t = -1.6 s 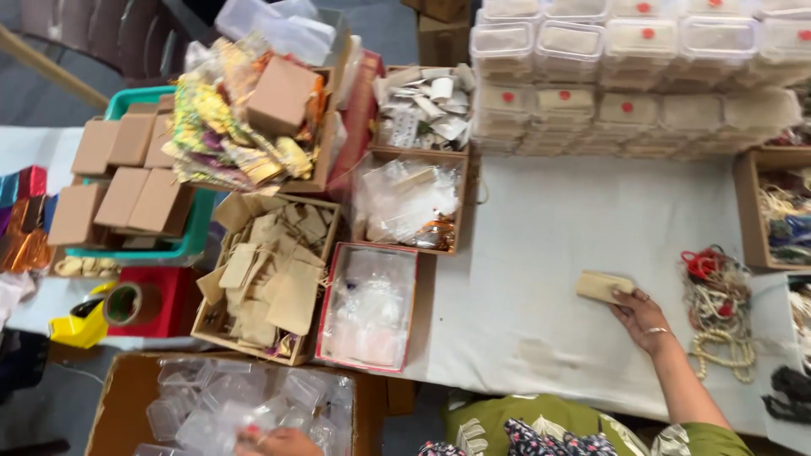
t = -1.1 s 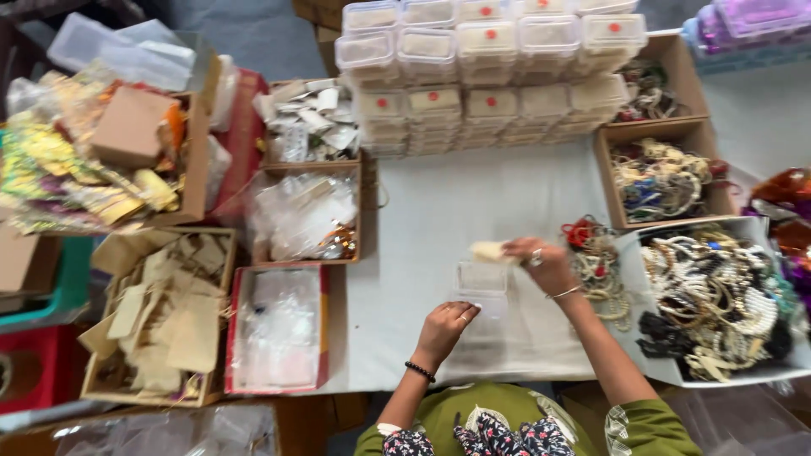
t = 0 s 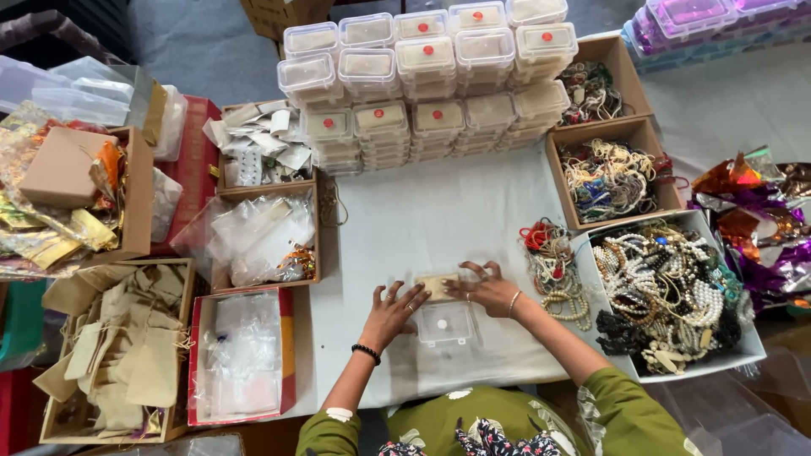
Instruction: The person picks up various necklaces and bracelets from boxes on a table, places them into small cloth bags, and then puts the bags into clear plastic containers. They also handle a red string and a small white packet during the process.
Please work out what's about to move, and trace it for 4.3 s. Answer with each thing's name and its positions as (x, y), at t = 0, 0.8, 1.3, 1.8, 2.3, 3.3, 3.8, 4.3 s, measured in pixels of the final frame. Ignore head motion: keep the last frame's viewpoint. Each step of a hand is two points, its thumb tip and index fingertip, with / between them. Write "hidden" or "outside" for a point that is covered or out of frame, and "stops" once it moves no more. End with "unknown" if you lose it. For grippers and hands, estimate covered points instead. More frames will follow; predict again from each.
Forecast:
folded beige cloth pouch: (438, 288) (437, 292) (440, 278) (435, 125) (426, 116) stops
clear plastic container with red sticker: (442, 309) (437, 292) (440, 278) (435, 125) (426, 116) stops
cream bead necklace: hidden hidden hidden hidden hidden (587, 190) (571, 187) (566, 184)
left hand: (411, 336)/(426, 291) (418, 297)/(414, 274) (406, 290)/(396, 272) (399, 319)/(391, 308) stops
right hand: (480, 296)/(447, 293) (453, 298)/(445, 273) (453, 274)/(449, 260) (434, 147)/(435, 146) (446, 153)/(461, 126) (601, 210)/(596, 196) (589, 194)/(585, 194) (586, 183)/(582, 177)

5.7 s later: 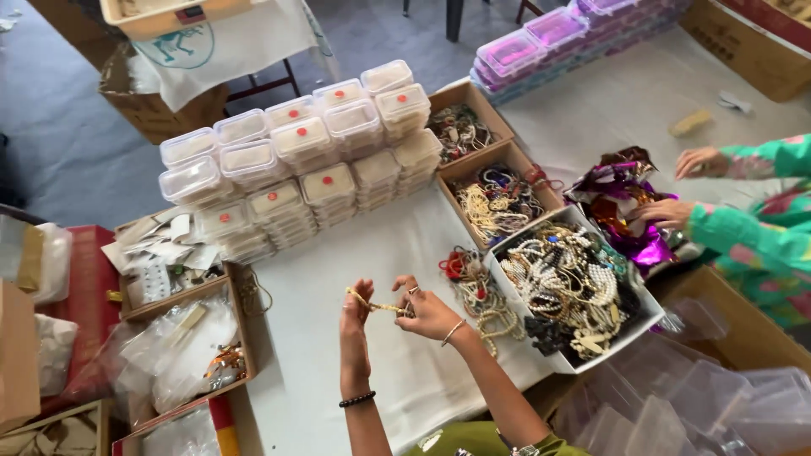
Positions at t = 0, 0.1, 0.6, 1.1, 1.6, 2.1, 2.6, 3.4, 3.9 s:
cream bead necklace: (378, 305) (388, 311) (466, 227) (459, 200) (459, 200) (459, 200) (459, 200) hidden hidden
left hand: (344, 298)/(361, 279) (358, 302)/(373, 290) (328, 310)/(334, 305) (323, 312)/(330, 307) (321, 317)/(328, 313) (314, 320)/(320, 312) (304, 320)/(309, 313) (310, 325)/(316, 319) (294, 334)/(298, 326)
right hand: (397, 320)/(397, 289) (392, 313)/(392, 282) (469, 218)/(475, 203) (486, 202)/(479, 188) (506, 184)/(500, 177) (493, 188)/(485, 181) (521, 179)/(512, 176) (466, 201)/(465, 187) (516, 177)/(513, 170)

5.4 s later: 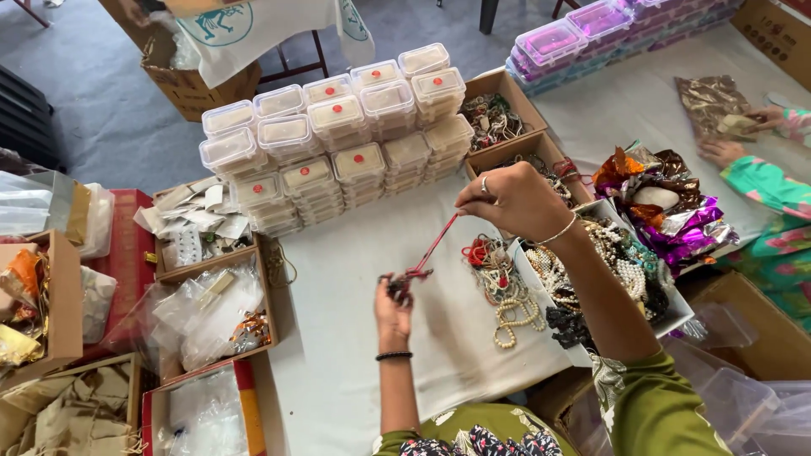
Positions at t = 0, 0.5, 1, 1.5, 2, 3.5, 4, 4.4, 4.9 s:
tangle of dark and green bead strings: (399, 286) (376, 298) (411, 283) (490, 212) (508, 231) (536, 187) stops
dark red bead string: (418, 269) (409, 294) (410, 287) stops
thin bright red string: hidden hidden (418, 297) (460, 249) (479, 248) (427, 283) (399, 264) (434, 276) (419, 256)
left hand: (384, 281)/(391, 276) (372, 286)/(373, 281) (380, 292)/(374, 271) (464, 299)/(447, 275) (497, 268)/(497, 263) (399, 261)/(417, 272) (337, 263)/(348, 242) (406, 265)/(434, 289) (349, 267)/(380, 267)
right hand: (461, 214)/(461, 200) (438, 276)/(428, 247) (415, 283)/(410, 278) (486, 217)/(481, 212) (518, 214)/(511, 210) (426, 271)/(420, 268) (426, 263)/(425, 265) (434, 258)/(440, 255) (475, 221)/(468, 237)

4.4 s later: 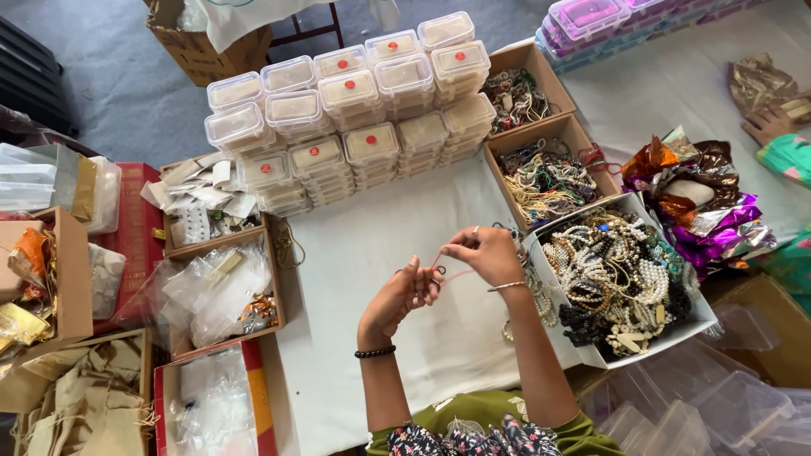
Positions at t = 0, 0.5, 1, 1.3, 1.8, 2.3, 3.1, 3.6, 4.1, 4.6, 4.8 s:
thin bright red string: (444, 267) (429, 248) (428, 244) (409, 254) (400, 273) (417, 261) (421, 279) (431, 289) (413, 274) (422, 291) (419, 290)
left hand: (414, 256)/(443, 281) (355, 256)/(387, 257) (361, 254)/(397, 245) (403, 262)/(402, 261) (409, 282)/(409, 284) (363, 270)/(380, 267) (391, 268)/(405, 277) (413, 283)/(431, 288) (420, 282)/(419, 270) (433, 303)/(432, 297) (424, 296)/(424, 290)
right hand: (444, 249)/(451, 245) (490, 213)/(482, 230) (477, 226)/(466, 218) (436, 251)/(428, 246) (408, 278)/(405, 273) (461, 252)/(453, 249) (435, 270)/(432, 269) (436, 273)/(433, 268) (425, 287)/(428, 282) (433, 300)/(417, 279) (424, 295)/(419, 279)

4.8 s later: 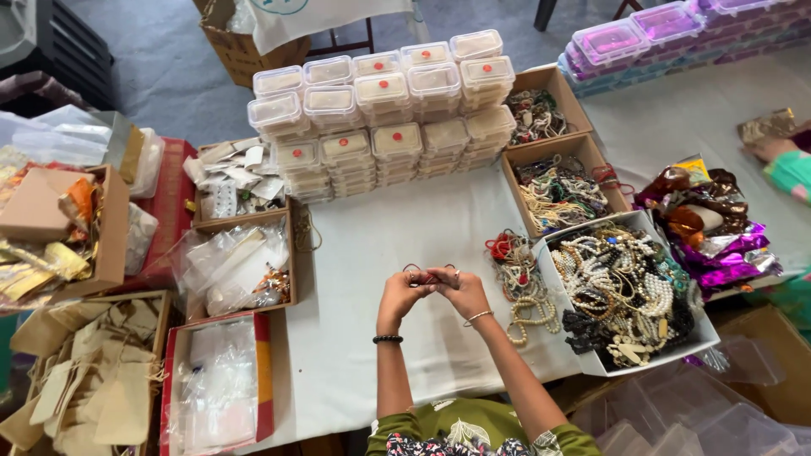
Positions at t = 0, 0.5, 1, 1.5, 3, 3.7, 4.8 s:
thin bright red string: (430, 280) (420, 277) (392, 293) (389, 308) (399, 279) hidden hidden
beige drawstring cloth pouch: hidden hidden hidden hidden (396, 277) (418, 284) (424, 283)
left hand: (434, 287)/(434, 281) (416, 283)/(419, 277) (389, 288)/(378, 281) (386, 303)/(385, 300) (392, 276)/(391, 276) (407, 282)/(404, 282) (415, 277)/(414, 273)
right hand: (434, 285)/(430, 270) (423, 284)/(421, 265) (397, 291)/(399, 274) (393, 304)/(387, 300) (405, 274)/(402, 275) (429, 276)/(434, 274) (440, 276)/(427, 258)

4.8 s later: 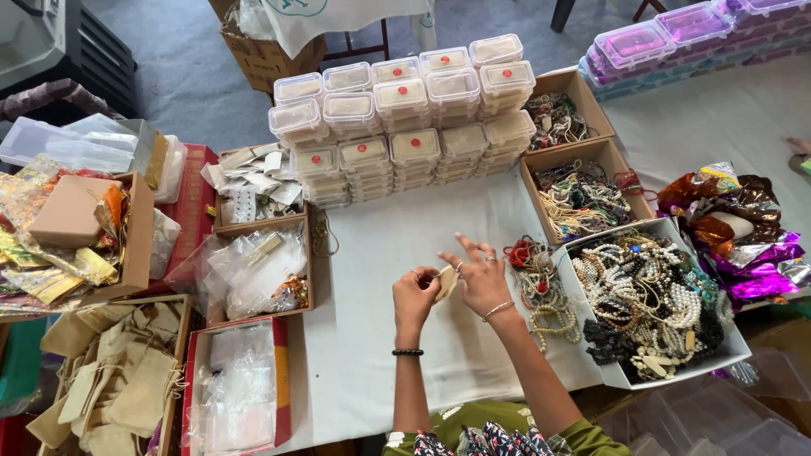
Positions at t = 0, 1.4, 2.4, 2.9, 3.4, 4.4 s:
beige drawstring cloth pouch: (445, 282) (434, 304) (433, 305) (435, 304) (436, 306) (439, 313)
left hand: (435, 277)/(434, 273) (435, 332)/(432, 332) (429, 337)/(431, 324) (428, 336)/(431, 322) (427, 331)/(430, 317) (420, 310)/(414, 323)
right hand: (461, 276)/(448, 257) (449, 331)/(445, 327) (450, 328)/(437, 316) (459, 332)/(453, 321) (460, 310)/(456, 307) (449, 300)/(453, 290)

